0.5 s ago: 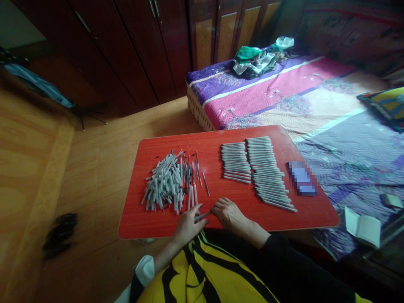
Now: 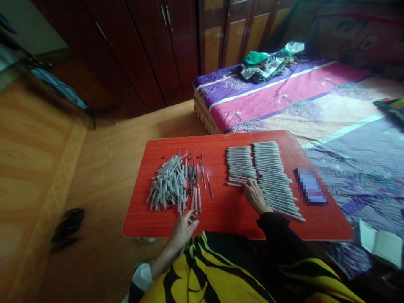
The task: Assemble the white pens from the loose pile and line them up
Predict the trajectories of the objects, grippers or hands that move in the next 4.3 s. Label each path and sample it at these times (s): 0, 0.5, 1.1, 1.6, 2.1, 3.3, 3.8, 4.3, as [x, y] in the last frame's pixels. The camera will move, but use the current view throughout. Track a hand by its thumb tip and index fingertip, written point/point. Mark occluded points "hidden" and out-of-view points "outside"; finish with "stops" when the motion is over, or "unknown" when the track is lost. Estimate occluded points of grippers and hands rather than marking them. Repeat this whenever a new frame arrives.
white pen: hidden hidden hidden hidden hidden [170, 202] [173, 206] [171, 210]
left hand: [197, 220]/[196, 210] [191, 219]/[191, 211] [179, 217]/[180, 211] [176, 211]/[177, 210] [179, 210]/[176, 204] [176, 201]/[178, 200] [172, 201]/[174, 201] [171, 204]/[171, 205]
right hand: [247, 188]/[244, 189] [248, 186]/[246, 187] [196, 208]/[193, 206] [192, 204]/[191, 206] [193, 202]/[190, 200] [184, 201]/[188, 204] [190, 198]/[192, 200] [195, 184]/[196, 186]

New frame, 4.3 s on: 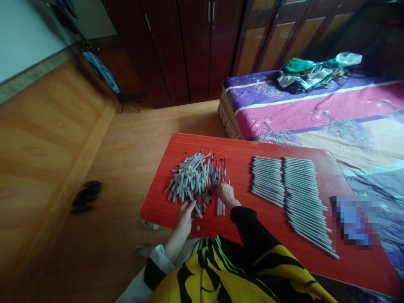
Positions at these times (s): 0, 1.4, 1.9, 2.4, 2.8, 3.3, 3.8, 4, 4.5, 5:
white pen: [195, 208] [194, 205] [194, 202] [196, 199] [198, 197] [200, 197] [201, 197] [198, 198] [193, 200] [192, 200]
thin ink refill: hidden hidden [222, 181] [222, 191] [216, 193] [213, 194] [210, 195] [211, 192] hidden hidden
right hand: [218, 187]/[218, 189] [223, 182]/[224, 183] [218, 182]/[219, 184] [215, 193]/[215, 195] [213, 194]/[212, 195] [210, 197]/[210, 197] [208, 201]/[206, 194] [214, 202]/[211, 191] [219, 179]/[218, 179] [220, 181]/[219, 181]

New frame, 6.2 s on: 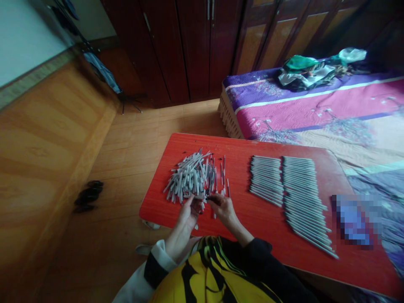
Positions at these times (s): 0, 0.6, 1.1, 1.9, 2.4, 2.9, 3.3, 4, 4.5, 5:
white pen: [197, 197] [198, 197] [199, 198] [199, 198] [204, 197] [211, 201] [214, 203] [217, 204] [207, 203] [201, 200]
left hand: [195, 194]/[197, 195] [195, 194]/[197, 195] [196, 193]/[194, 194] [198, 193]/[195, 193] [202, 193]/[200, 192] [209, 197]/[207, 196] [211, 198]/[209, 197] [216, 199]/[213, 198] [208, 199]/[206, 196] [201, 195]/[200, 194]
right hand: [208, 201]/[206, 199] [210, 201]/[207, 200] [211, 202]/[209, 204] [211, 203]/[209, 204] [216, 205]/[214, 204] [225, 211]/[223, 215] [229, 209]/[224, 220] [230, 212]/[226, 222] [216, 216]/[213, 219] [210, 210]/[205, 219]

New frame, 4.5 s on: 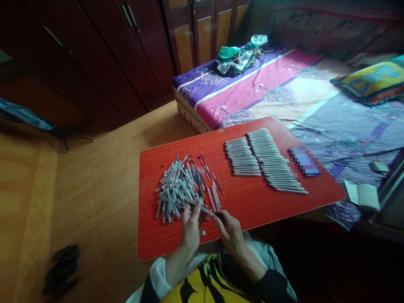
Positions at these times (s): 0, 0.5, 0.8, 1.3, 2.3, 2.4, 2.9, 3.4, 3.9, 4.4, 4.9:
white pen: [203, 209] [196, 209] [206, 206] [227, 198] [212, 200] [206, 198] [188, 213] [182, 221] [184, 219] [188, 214] [192, 210]
left hand: [201, 205]/[199, 203] [194, 205]/[193, 204] [204, 201]/[201, 200] [226, 195]/[220, 194] [210, 200]/[208, 197] [204, 198]/[201, 197] [184, 209]/[182, 209] [178, 213]/[176, 211] [181, 211]/[179, 211] [186, 208]/[184, 208] [192, 205]/[191, 203]
right hand: [215, 216]/[214, 220] [208, 214]/[207, 225] [218, 209]/[217, 220] [241, 200]/[238, 213] [231, 195]/[227, 207] [228, 193]/[226, 202] [211, 192]/[210, 194] [201, 202]/[204, 200] [204, 198]/[205, 196] [206, 198]/[206, 197] [210, 200]/[210, 201]

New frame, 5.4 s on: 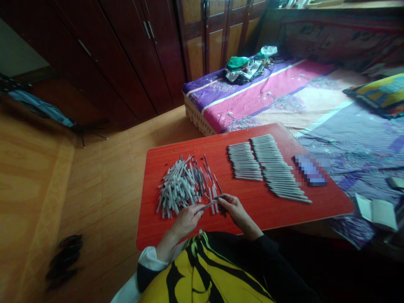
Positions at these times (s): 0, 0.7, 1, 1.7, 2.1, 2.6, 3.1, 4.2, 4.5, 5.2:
white pen: [205, 206] [212, 234] [218, 242] [251, 188] [251, 180] stops
small dark pen tip: [217, 199] [221, 231] [225, 238] hidden hidden hidden hidden hidden hidden hidden
left hand: [203, 214]/[207, 207] [206, 240]/[210, 238] [208, 248]/[212, 243] [212, 217]/[212, 203] [200, 227]/[200, 217] [189, 225]/[190, 215] [188, 223]/[189, 213] [199, 216]/[201, 207] [202, 216]/[204, 207] [202, 208]/[207, 204]
right hand: [219, 199]/[217, 201] [221, 228]/[218, 233] [226, 236]/[223, 241] [258, 185]/[258, 189] [256, 179]/[256, 181] [237, 185]/[238, 188] [203, 186]/[204, 187] [215, 203]/[215, 198] [215, 203]/[217, 201] [213, 195]/[213, 201]

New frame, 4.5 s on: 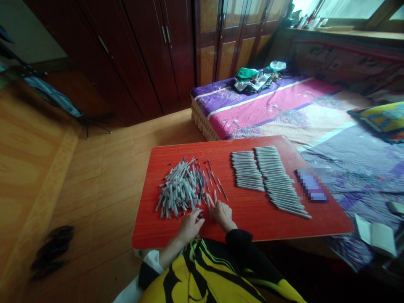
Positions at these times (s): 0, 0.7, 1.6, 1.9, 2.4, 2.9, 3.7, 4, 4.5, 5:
white pen barrel: [210, 202] [211, 208] [201, 208] [200, 208] [200, 208] [197, 206] [195, 207] [195, 207] [198, 208] [201, 208]
thin ink refill: [223, 189] [223, 189] [220, 181] [217, 183] [217, 184] [205, 196] hidden hidden hidden hidden
left hand: [203, 219]/[205, 211] [204, 211]/[209, 207] [200, 211]/[203, 211] [201, 211]/[204, 210] [201, 210]/[203, 210] [198, 208]/[200, 205] [195, 211]/[197, 209] [195, 211]/[198, 209] [198, 211]/[200, 210] [198, 212]/[200, 212]
right hand: [216, 208]/[217, 206] [216, 199]/[215, 205] [221, 180]/[220, 183] [218, 182]/[219, 184] [219, 181]/[220, 184] [207, 195]/[205, 195] [206, 200]/[206, 201] [205, 196]/[205, 197] [205, 200]/[207, 199] [208, 204]/[208, 204]

